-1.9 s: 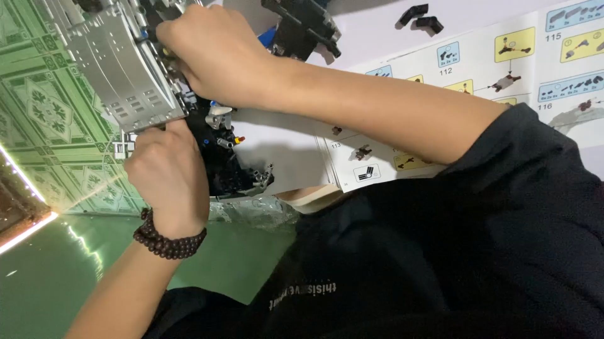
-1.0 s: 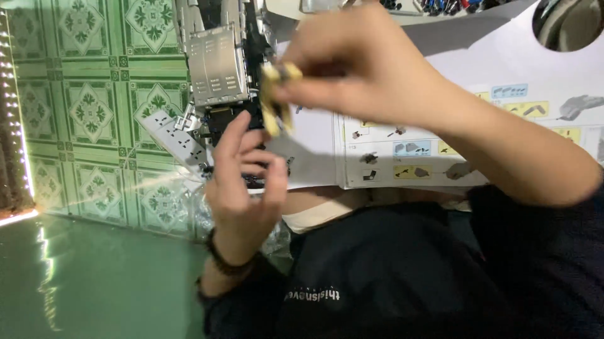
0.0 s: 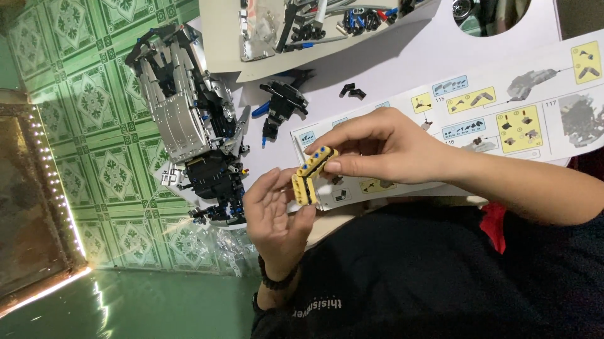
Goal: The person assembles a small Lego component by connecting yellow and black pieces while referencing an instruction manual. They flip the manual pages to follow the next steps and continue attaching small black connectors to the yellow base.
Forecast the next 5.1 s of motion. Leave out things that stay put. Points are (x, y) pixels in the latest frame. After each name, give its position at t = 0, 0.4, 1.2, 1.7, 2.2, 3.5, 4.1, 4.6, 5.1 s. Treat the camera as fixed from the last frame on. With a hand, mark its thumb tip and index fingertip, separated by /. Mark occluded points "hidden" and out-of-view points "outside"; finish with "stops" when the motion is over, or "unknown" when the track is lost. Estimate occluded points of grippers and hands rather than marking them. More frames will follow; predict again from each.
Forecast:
yellow and black Lego panel assembly: (310, 175) (338, 176) (367, 182) (370, 181) (369, 178) (340, 153) (321, 149) (324, 141) (330, 138)
left hand: (311, 205)/(275, 171) (327, 196)/(323, 195) (362, 208)/(362, 208) (365, 208)/(362, 203) (356, 201)/(352, 198) (347, 173)/(338, 170) (316, 170)/(313, 168) (330, 164)/(323, 154) (329, 154)/(330, 155)
right hand: (334, 172)/(310, 155) (351, 159)/(334, 152) (356, 158)/(347, 147) (358, 157)/(350, 148) (360, 164)/(353, 158) (347, 160)/(343, 168) (345, 175)/(334, 163) (339, 153)/(331, 154) (340, 151)/(337, 153)

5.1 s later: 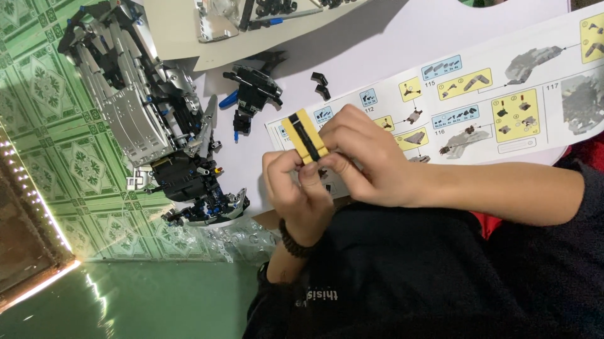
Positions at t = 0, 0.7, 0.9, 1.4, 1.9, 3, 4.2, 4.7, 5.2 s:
yellow and black Lego panel assembly: (305, 137) (294, 139) (297, 157) (295, 152) (297, 148) (307, 140) (312, 142) (315, 154) (322, 175)
left hand: (305, 158)/(307, 155) (316, 162)/(305, 152) (321, 176)/(307, 159) (328, 177)/(313, 154) (326, 172)/(312, 154) (320, 129)/(315, 126) (329, 118)/(318, 129) stops
right hand: (317, 154)/(315, 154) (314, 154)/(313, 159) (319, 165)/(316, 162) (320, 157)/(320, 161) (321, 153)/(324, 158) (338, 143)/(320, 154) (349, 147)/(333, 162) (349, 154)/(335, 174) (360, 178)/(348, 190)

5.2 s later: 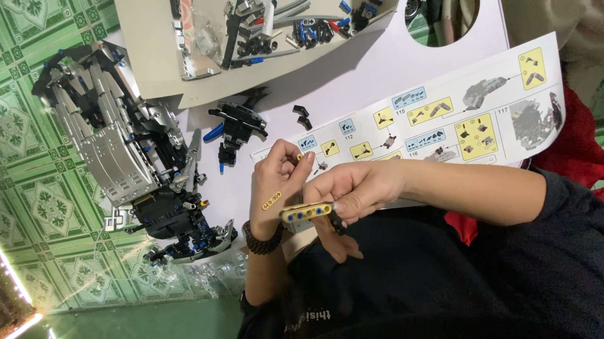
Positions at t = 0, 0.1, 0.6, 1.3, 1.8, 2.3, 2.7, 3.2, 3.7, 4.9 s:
yellow and black Lego panel assembly: (307, 212) (298, 207) (290, 206) (281, 193) (281, 206) (277, 207) (290, 184) (270, 210) (270, 191) (266, 174)
thin yellow Lego beam: (299, 157) (299, 156) (299, 157) (299, 159) (300, 157) (300, 157) (299, 158) (300, 159) (293, 149) (282, 150)
left hand: (310, 152)/(300, 162) (310, 151)/(301, 161) (311, 152)/(301, 161) (309, 153)/(300, 163) (311, 153)/(302, 162) (310, 153)/(300, 161) (312, 154)/(301, 166) (309, 155)/(299, 163) (300, 144)/(292, 148) (260, 176)/(266, 169)
right hand: (341, 212)/(331, 223) (330, 217)/(311, 223) (328, 215)/(313, 215) (307, 214)/(295, 208) (308, 213)/(297, 218) (308, 214)/(295, 218) (323, 191)/(311, 199) (292, 215)/(286, 220) (300, 200)/(288, 206) (297, 180)/(275, 160)

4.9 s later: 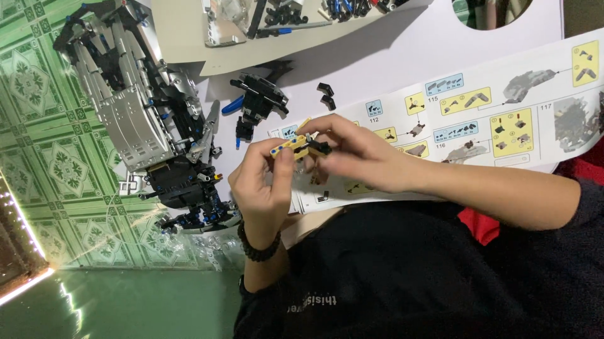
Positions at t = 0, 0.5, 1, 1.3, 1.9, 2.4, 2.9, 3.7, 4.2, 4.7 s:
yellow and black Lego panel assembly: (291, 147) (307, 160) (311, 152) (313, 151) (314, 153) (322, 151) (323, 152) (297, 158) (266, 154) (266, 154)
small black and yellow Lego connector piece: (319, 147) (324, 146) (339, 137) (334, 148) (344, 174) (365, 204) (368, 201) (328, 203) (399, 224) (384, 157)
left hand: (285, 148)/(291, 142) (315, 155)/(318, 156) (323, 164)/(309, 152) (333, 155)/(311, 146) (327, 163)/(323, 141) (334, 157)/(324, 137) (336, 158)/(324, 139) (297, 160)/(290, 146) (341, 168)/(323, 134) (297, 153)/(292, 134)
right hand: (324, 157)/(301, 134) (326, 147)/(314, 134) (339, 140)/(308, 122) (348, 135)/(308, 129) (353, 152)/(321, 170) (372, 202)/(356, 213) (373, 197)/(356, 211) (327, 260)/(325, 253) (400, 239)/(382, 228) (355, 192)/(366, 161)

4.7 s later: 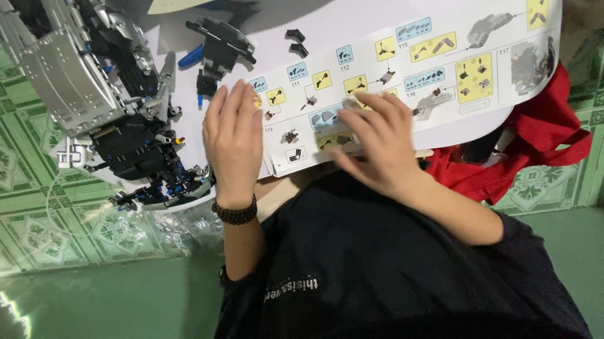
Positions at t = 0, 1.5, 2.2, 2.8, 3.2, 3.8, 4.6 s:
instruction manual: (402, 80) (401, 88) (391, 93) (387, 86) (391, 85) (392, 84) (387, 82)
left hand: (260, 109)/(253, 86) (319, 139)/(288, 102) (449, 209)/(488, 140) (312, 136)/(248, 107) (310, 137)/(245, 111) (310, 138)/(254, 110) (310, 137)/(248, 112)
right hand: (325, 146)/(334, 109) (517, 99)/(504, 76) (524, 84)/(509, 58) (531, 90)/(517, 64) (545, 91)/(530, 56) (550, 90)/(540, 50) (532, 79)/(520, 53)

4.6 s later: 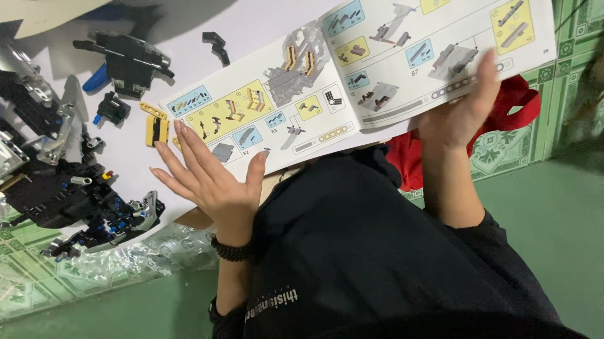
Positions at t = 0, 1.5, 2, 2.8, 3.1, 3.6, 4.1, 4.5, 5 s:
small black and yellow Lego connector piece: hidden hidden hidden hidden hidden hidden hidden (247, 148) (253, 53)
instruction manual: (340, 77) (342, 80) (346, 75) (349, 71) (348, 73) (346, 73) (338, 99) (364, 87) (364, 87)
left hand: (264, 149)/(187, 132) (263, 148)/(201, 123) (229, 158)/(176, 139) (234, 159)/(186, 133) (235, 159)/(204, 125) (233, 157)/(187, 131) (209, 201)/(190, 169) (165, 185)/(199, 141) (258, 79)/(240, 46)
right hand: (489, 64)/(476, 31) (464, 70)/(489, 49) (478, 59)/(491, 41) (489, 53)/(493, 54) (492, 56)/(495, 42) (484, 60)/(477, 53) (397, 227)/(339, 140) (270, 151)/(218, 106) (272, 56)/(232, 34)

